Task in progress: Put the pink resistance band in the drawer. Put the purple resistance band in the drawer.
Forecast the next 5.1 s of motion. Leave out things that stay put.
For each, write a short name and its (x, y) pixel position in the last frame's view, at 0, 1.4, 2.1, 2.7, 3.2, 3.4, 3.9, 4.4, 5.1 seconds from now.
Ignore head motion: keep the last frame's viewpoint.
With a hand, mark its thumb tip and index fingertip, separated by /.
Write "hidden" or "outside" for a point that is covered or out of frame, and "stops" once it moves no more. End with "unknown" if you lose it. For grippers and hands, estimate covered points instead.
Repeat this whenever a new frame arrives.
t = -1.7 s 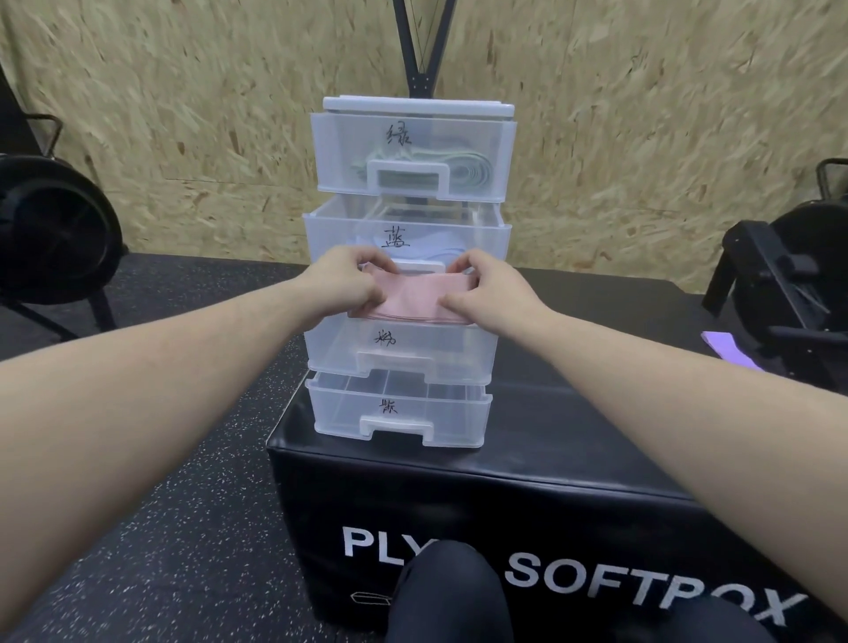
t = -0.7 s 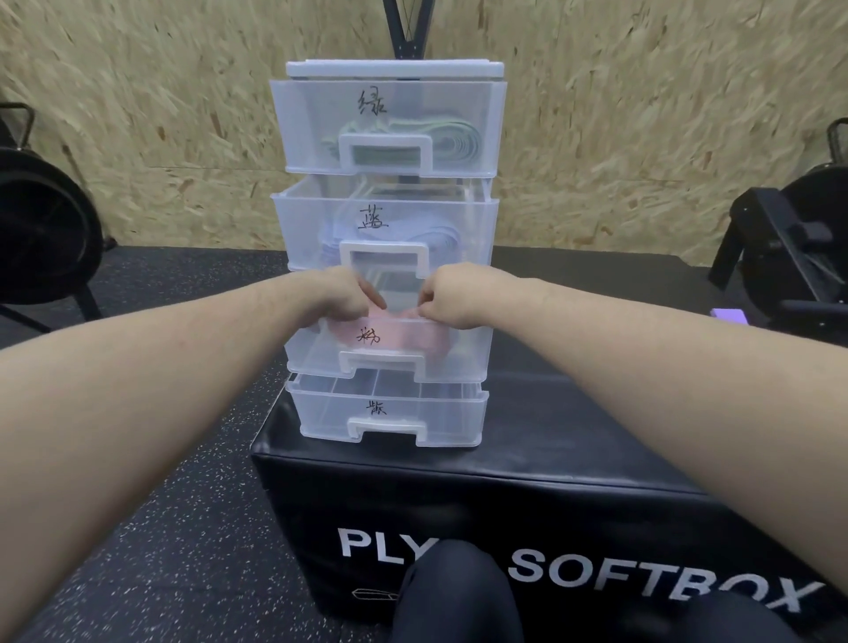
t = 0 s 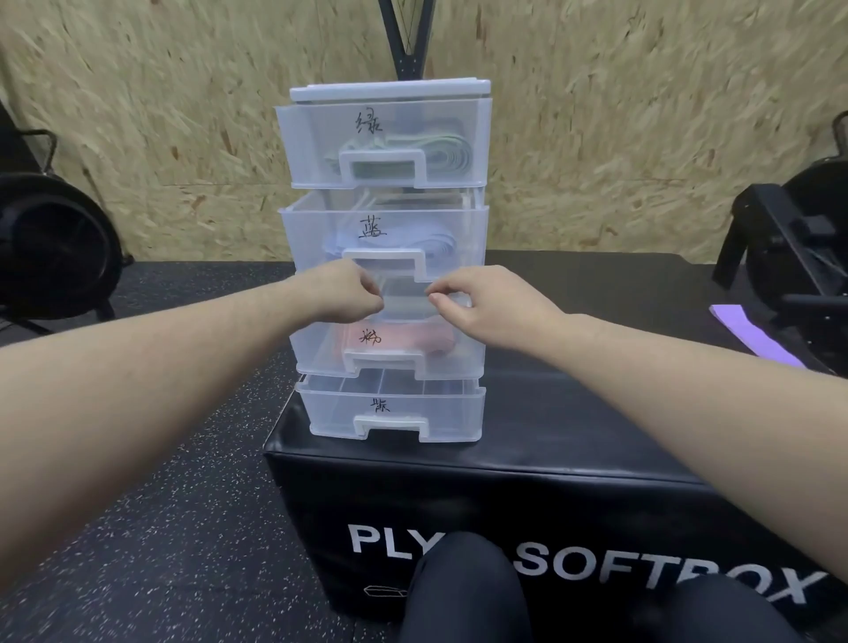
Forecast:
purple resistance band: (755, 337) outside outside (822, 403) (722, 403) (688, 409) (678, 411) (690, 409) (622, 392)
left hand: (377, 300)/(379, 307) (774, 424)/(780, 409) (770, 398)/(767, 395) (661, 385)/(650, 398) (567, 401)/(572, 396) (552, 392)/(564, 386) (568, 404)/(556, 380) (567, 389)/(567, 387) (558, 390)/(563, 385)
right hand: (436, 295)/(428, 297) (843, 440)/(838, 407) (810, 408)/(823, 422) (665, 401)/(667, 425) (613, 404)/(599, 414) (672, 397)/(654, 392) (737, 421)/(753, 422) (741, 410)/(740, 398) (588, 394)/(587, 362)

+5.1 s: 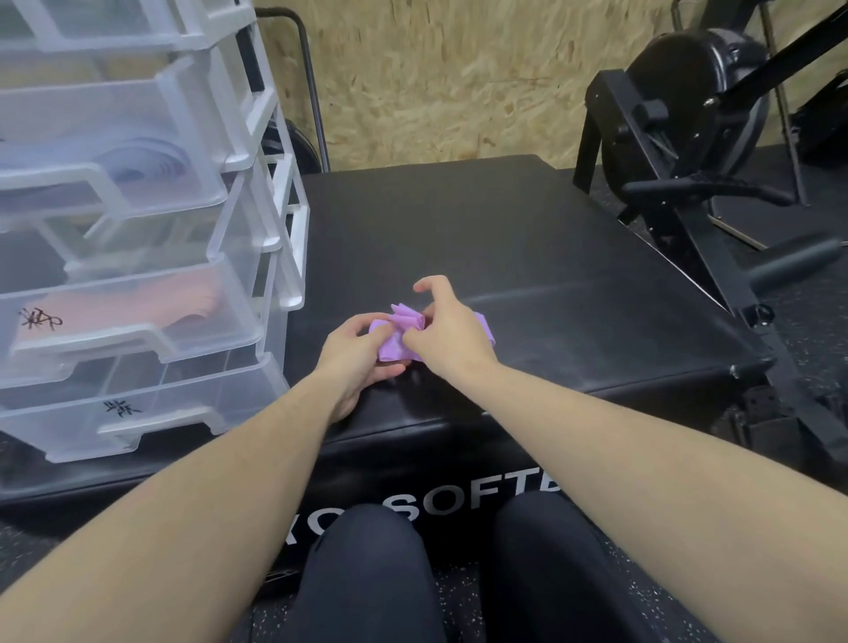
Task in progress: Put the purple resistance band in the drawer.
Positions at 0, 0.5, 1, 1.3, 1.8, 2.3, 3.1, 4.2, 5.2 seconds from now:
purple resistance band: (404, 331) (424, 341) (431, 334) (388, 331) (174, 360) (114, 353) (147, 379) (178, 397) (178, 397)
left hand: (389, 329)/(397, 321) (390, 342)/(396, 319) (386, 342)/(398, 324) (339, 341)/(333, 304) (91, 383)/(82, 358) (37, 357)/(24, 349) (84, 396)/(77, 386) (108, 385)/(133, 371) outside
right hand: (419, 328)/(417, 289) (468, 321)/(464, 296) (478, 350)/(481, 340) (435, 340)/(441, 326) (235, 360)/(237, 344) (157, 345)/(156, 336) (186, 372)/(204, 376) (158, 380)/(160, 354) (107, 22)/outside

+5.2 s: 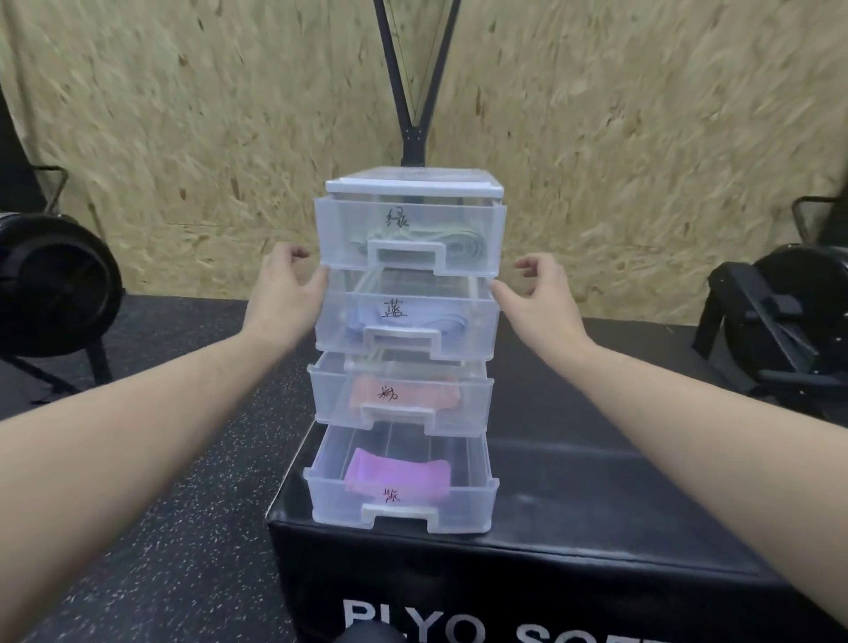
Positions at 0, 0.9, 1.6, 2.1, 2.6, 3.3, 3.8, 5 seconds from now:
clear drawer labeled 蓝 (blue): (405, 322) (405, 322) (406, 321) (412, 304) (413, 296) stops
clear drawer labeled 粉 (pink): (400, 399) (400, 399) (400, 399) (400, 399) (400, 399) (404, 396) (410, 366) (414, 354)
left hand: (327, 262)/(307, 252) (344, 218)/(328, 207) (348, 300)/(311, 251) (358, 277)/(318, 247) (362, 270)/(336, 266) (349, 387)/(338, 325) (361, 348)/(326, 298) (371, 438)/(358, 394)
right hand: (491, 280)/(514, 263) (484, 226)/(498, 221) (463, 308)/(501, 256) (470, 285)/(496, 258) (469, 276)/(493, 263) (472, 401)/(470, 373) (474, 363)/(502, 320) (469, 463)/(463, 426)

